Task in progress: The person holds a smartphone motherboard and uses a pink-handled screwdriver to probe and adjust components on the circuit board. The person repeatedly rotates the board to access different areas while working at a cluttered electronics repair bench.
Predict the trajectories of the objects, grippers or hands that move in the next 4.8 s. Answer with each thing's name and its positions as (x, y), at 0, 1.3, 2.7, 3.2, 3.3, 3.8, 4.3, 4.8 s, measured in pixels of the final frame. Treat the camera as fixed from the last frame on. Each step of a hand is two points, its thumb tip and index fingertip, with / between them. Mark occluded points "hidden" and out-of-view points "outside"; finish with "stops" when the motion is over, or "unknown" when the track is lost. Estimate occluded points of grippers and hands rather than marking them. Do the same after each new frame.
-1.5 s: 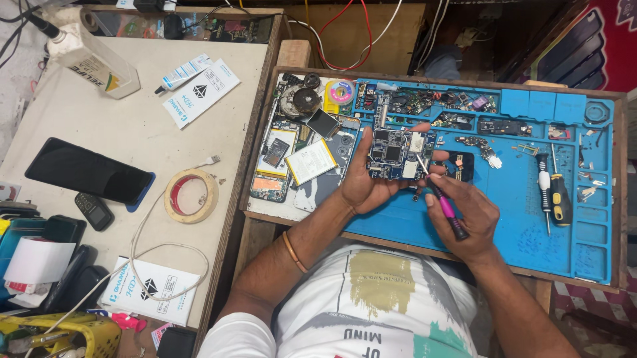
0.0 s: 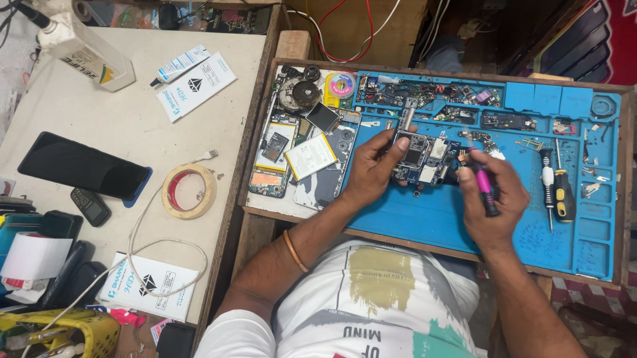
blue circuit board: (423, 158) (425, 157) (411, 140) (415, 142) (410, 141) (415, 134) (425, 140) (421, 139)
pink-handled screwdriver: (484, 182) (439, 206) (492, 189) (483, 190) (486, 195) (449, 207) (446, 202) (464, 198)
left hand: (404, 143)/(415, 131) (399, 141)/(416, 129) (392, 134)/(400, 120) (393, 134)/(401, 123) (392, 134)/(400, 122) (388, 131)/(397, 109) (401, 142)/(413, 120) (397, 136)/(408, 117)
right hand: (463, 170)/(473, 157) (426, 197)/(430, 177) (477, 179)/(487, 162) (467, 178)/(471, 164) (472, 182)/(472, 169) (433, 199)/(434, 184) (429, 195)/(428, 181) (445, 188)/(446, 174)

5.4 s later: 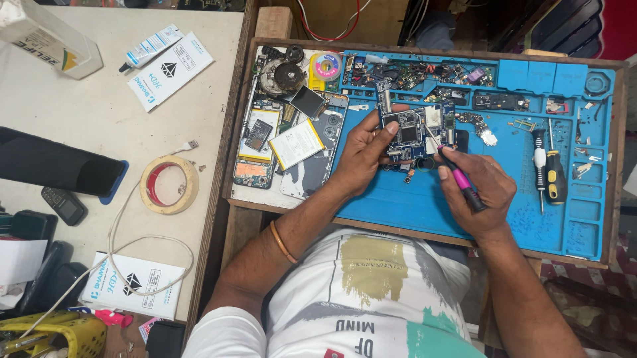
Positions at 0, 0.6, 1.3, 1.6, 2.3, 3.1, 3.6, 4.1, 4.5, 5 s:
blue circuit board: (417, 132) (416, 133) (412, 126) (408, 125) (411, 147) (407, 128) (400, 130) (402, 130) (412, 140) (409, 138)
pink-handled screwdriver: (459, 177) (449, 182) (439, 185) (469, 176) (462, 168) (463, 168) (447, 177) (463, 166) (452, 172) (445, 174)
left hand: (392, 125)/(405, 107) (393, 125)/(406, 108) (387, 119)/(398, 103) (384, 120)/(395, 105) (394, 126)/(396, 106) (403, 130)/(396, 95) (399, 131)/(391, 96) (399, 131)/(393, 98) (410, 144)/(407, 108) (407, 140)/(402, 106)
right hand: (442, 166)/(448, 150) (434, 171)/(437, 156) (423, 177)/(425, 161) (456, 165)/(456, 151) (438, 167)/(449, 146) (454, 163)/(456, 146) (433, 172)/(437, 154) (451, 161)/(457, 143) (435, 168)/(445, 148) (432, 169)/(436, 151)

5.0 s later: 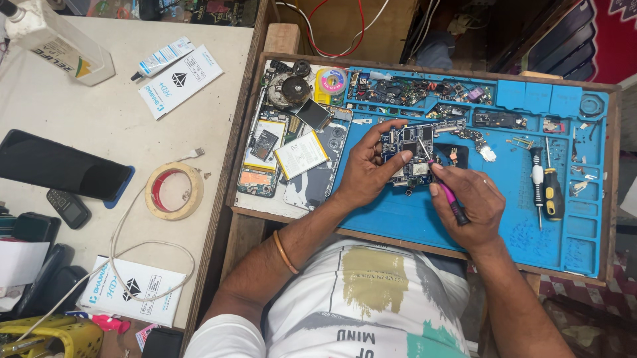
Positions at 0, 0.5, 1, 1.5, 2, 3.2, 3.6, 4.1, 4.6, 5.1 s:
blue circuit board: (410, 154) (409, 154) (407, 150) (401, 144) (399, 142) (402, 144) (396, 140) (396, 138) (401, 142) (399, 143)
pink-handled screwdriver: (445, 190) (446, 189) (440, 192) (451, 189) (445, 194) (449, 192) (467, 183) (456, 201) (459, 192) (472, 184)
left hand: (408, 156)/(404, 123) (409, 159)/(407, 124) (407, 153)/(403, 119) (398, 144)/(392, 112) (396, 141)/(388, 111) (400, 145)/(392, 113) (394, 140)/(386, 110) (394, 138)/(385, 108) (398, 143)/(389, 113) (397, 142)/(380, 118)
right hand: (432, 185)/(437, 168) (433, 183)/(438, 166) (426, 188)/(430, 170) (437, 183)/(443, 166) (432, 187)/(436, 170) (436, 186)/(441, 170) (454, 178)/(460, 160) (445, 191)/(446, 177) (447, 185)/(448, 170) (457, 177)/(457, 162)

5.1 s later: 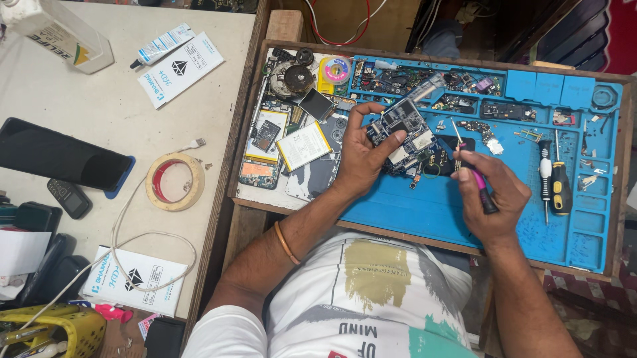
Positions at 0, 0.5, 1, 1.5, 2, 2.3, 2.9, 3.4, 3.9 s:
blue circuit board: (403, 134) (405, 132) (407, 132) (404, 128) (400, 127) (402, 126) (396, 124) (394, 122) (409, 134)
pink-handled screwdriver: (477, 177) (463, 175) (468, 171) (457, 180) (455, 185) (466, 179) (462, 185) (470, 188) (489, 173)
left hand: (401, 134)/(384, 109) (396, 128)/(387, 118) (409, 137)/(406, 119) (407, 135)/(400, 112) (400, 128)/(394, 109) (401, 131)/(396, 112) (395, 127)/(392, 108) (395, 127)/(390, 107) (409, 140)/(406, 125)
right hand: (462, 170)/(463, 154) (443, 171)/(452, 153) (450, 167)/(459, 146) (444, 175)/(452, 151) (442, 178)/(447, 154) (453, 173)/(460, 149) (450, 180)/(453, 156) (457, 181)/(456, 161) (477, 167)/(475, 149)

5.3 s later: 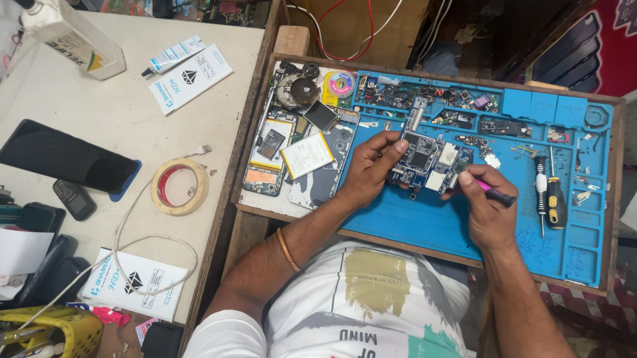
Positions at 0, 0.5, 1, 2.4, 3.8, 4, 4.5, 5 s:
blue circuit board: (428, 162) (429, 161) (431, 162) (443, 163) (416, 128) (416, 126) (413, 124) (409, 121)
pink-handled screwdriver: (482, 186) (481, 187) (483, 186) (500, 182) (451, 193) (456, 188) (452, 187) (466, 202)
left hand: (402, 145)/(414, 143) (401, 145)/(413, 143) (402, 146)/(411, 146) (410, 152)/(421, 149) (404, 144)/(397, 136) (405, 145)/(395, 134) (405, 147)/(400, 119) (398, 142)/(393, 116)
right hand: (465, 177)/(455, 175) (461, 177)/(454, 175) (463, 175)/(457, 174) (482, 164)/(474, 168) (434, 191)/(434, 179) (439, 190)/(444, 175) (432, 192)/(439, 175) (455, 192)/(448, 170)

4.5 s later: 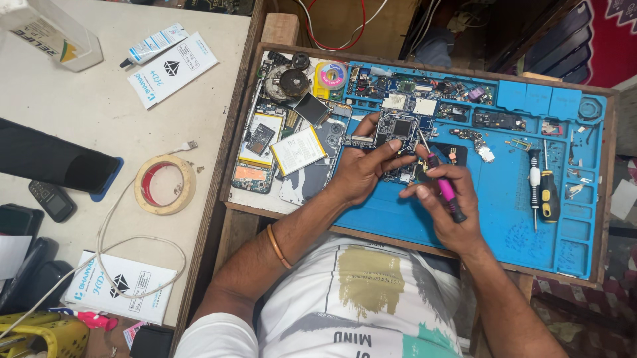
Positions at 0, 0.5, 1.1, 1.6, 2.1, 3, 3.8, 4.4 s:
blue circuit board: (404, 121) (400, 118) (403, 122) (406, 125) (398, 140) (389, 137) (407, 154) (418, 161)
pink-handled screwdriver: (444, 186) (458, 202) (450, 198) (464, 204) (483, 196) (444, 220) (475, 184) (466, 187)
left hand: (396, 145)/(391, 115) (389, 140)/(384, 113) (393, 142)/(387, 116) (392, 143)/(388, 118) (381, 133)/(388, 129) (374, 126)/(382, 124) (391, 139)/(402, 138) (402, 150)/(413, 149)
right hand: (423, 191)/(431, 173) (447, 192)/(440, 169) (436, 187)/(432, 166) (451, 192)/(445, 172) (471, 186)/(470, 167) (429, 210)/(422, 201) (460, 174)/(458, 161) (447, 177)/(441, 177)

